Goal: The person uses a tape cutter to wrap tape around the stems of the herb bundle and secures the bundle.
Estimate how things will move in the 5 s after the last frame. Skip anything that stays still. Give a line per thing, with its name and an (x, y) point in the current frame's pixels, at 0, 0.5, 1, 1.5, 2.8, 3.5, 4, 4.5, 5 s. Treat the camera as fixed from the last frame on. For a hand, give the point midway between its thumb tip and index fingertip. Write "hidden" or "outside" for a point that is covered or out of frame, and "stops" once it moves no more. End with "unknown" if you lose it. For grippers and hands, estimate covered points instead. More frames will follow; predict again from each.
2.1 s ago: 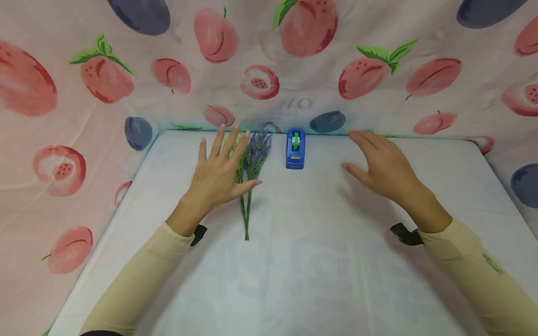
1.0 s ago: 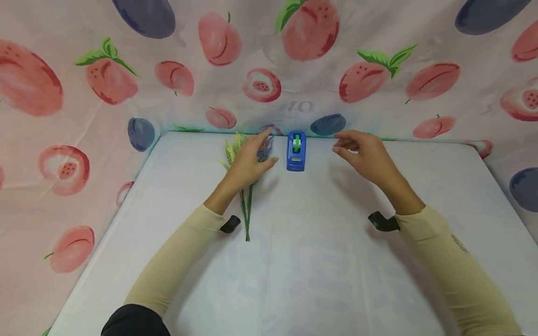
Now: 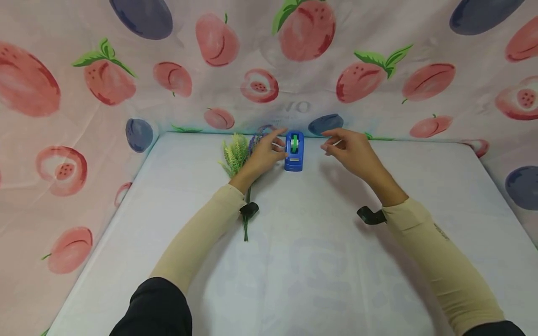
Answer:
right hand: (322, 142) (316, 139) (306, 140) (294, 140) (294, 142) (297, 139) (297, 141) (297, 143) (299, 148)

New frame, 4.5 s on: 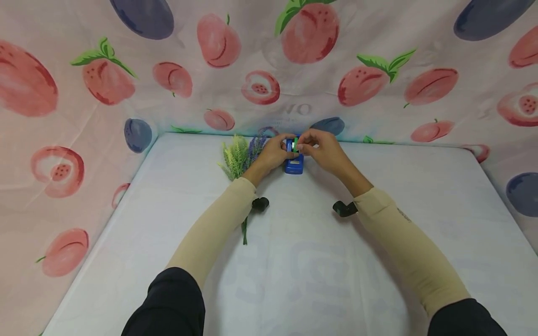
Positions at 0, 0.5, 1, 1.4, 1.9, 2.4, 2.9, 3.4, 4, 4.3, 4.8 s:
right hand: (298, 145) (300, 151) (301, 140) (299, 156) (302, 159) (301, 167) stops

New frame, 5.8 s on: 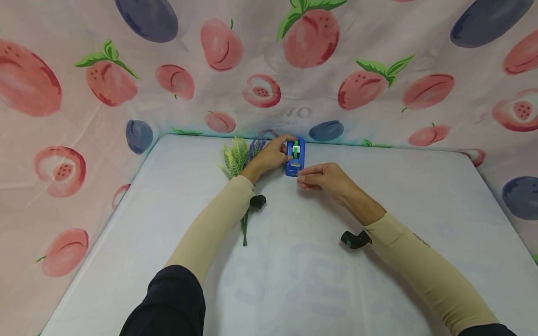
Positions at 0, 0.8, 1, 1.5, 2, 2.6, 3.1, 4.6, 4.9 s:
clear tape strip: (297, 167) (297, 170) (298, 170) (299, 174) (297, 180) (295, 184) (294, 189) stops
right hand: (301, 176) (300, 181) (302, 181) (302, 186) (299, 194) (297, 206) (296, 213) stops

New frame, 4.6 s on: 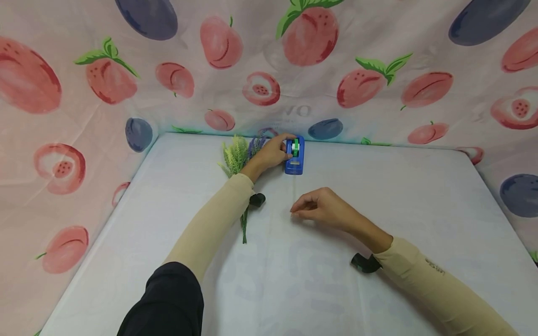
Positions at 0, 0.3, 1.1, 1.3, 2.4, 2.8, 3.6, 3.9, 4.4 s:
green and purple herb bundle: (239, 166) (239, 166) (239, 166) (239, 166) (239, 166) (239, 166) (247, 177) stops
left hand: (296, 147) (295, 147) (286, 147) (284, 149) (250, 179) (249, 190) (244, 193) (242, 195) (247, 202)
right hand: (295, 214) (296, 214) (298, 205) (299, 203) (305, 211) (303, 213) (303, 209) (303, 211) (303, 217)

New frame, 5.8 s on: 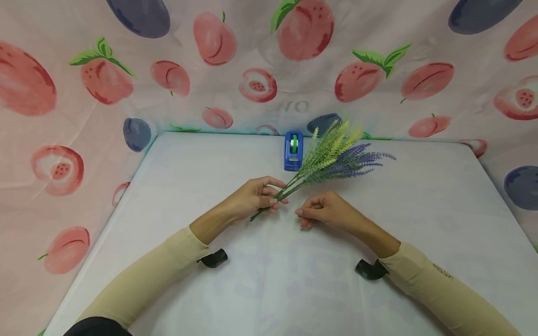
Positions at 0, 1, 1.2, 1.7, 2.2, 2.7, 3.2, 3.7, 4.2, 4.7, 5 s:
green and purple herb bundle: (313, 174) (332, 184) (333, 185) (336, 183) (337, 182) (338, 184) (346, 190) (349, 192) (350, 192) (354, 195) (355, 194)
clear tape strip: (296, 193) (295, 184) stops
left hand: (283, 194) (292, 198) (293, 201) (291, 197) stops
right hand: (299, 216) (295, 215) (297, 212) (298, 198) (296, 188) (296, 199) (297, 199) (299, 196) (300, 197) (306, 198) (306, 196)

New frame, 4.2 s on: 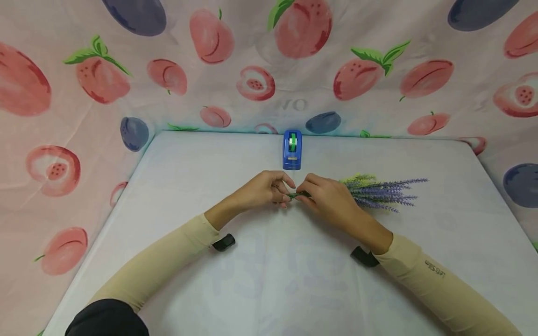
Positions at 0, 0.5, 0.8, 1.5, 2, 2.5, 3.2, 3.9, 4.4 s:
left hand: (292, 195) (290, 197) (289, 194) (289, 193) (288, 189) (286, 190) (286, 188) stops
right hand: (299, 196) (305, 197) (305, 195) (305, 193) (303, 188) stops

